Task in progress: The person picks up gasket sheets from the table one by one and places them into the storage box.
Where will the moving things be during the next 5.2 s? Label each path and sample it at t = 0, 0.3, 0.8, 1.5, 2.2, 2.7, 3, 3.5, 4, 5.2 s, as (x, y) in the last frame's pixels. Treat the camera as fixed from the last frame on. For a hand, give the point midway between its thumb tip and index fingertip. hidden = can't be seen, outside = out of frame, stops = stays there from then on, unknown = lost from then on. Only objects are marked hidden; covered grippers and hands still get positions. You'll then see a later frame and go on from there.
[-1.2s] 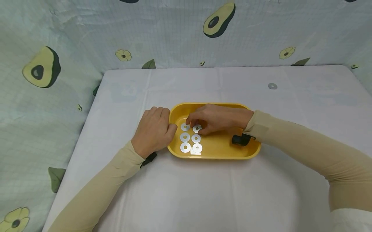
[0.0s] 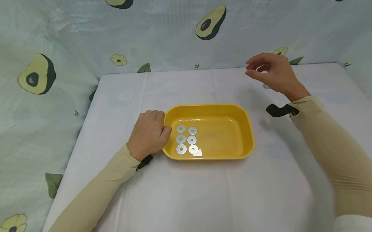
silver metal washer gasket: (266, 86) (266, 86) (266, 86) (267, 82) (268, 83) (268, 84) (266, 85) (260, 86) (251, 90) (216, 133)
right hand: (245, 69) (255, 69) (262, 76) (263, 82) (263, 83) (263, 85) (260, 85) (254, 84) (247, 86) (213, 131)

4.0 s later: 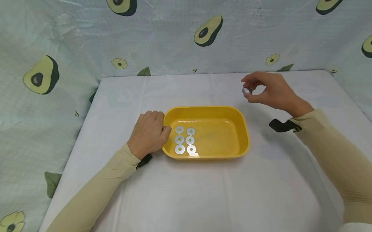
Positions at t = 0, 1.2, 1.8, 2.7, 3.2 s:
silver metal washer gasket: (246, 92) (214, 131) (209, 141) (204, 147) (202, 150)
right hand: (242, 89) (211, 131) (203, 143) (199, 150) (198, 149)

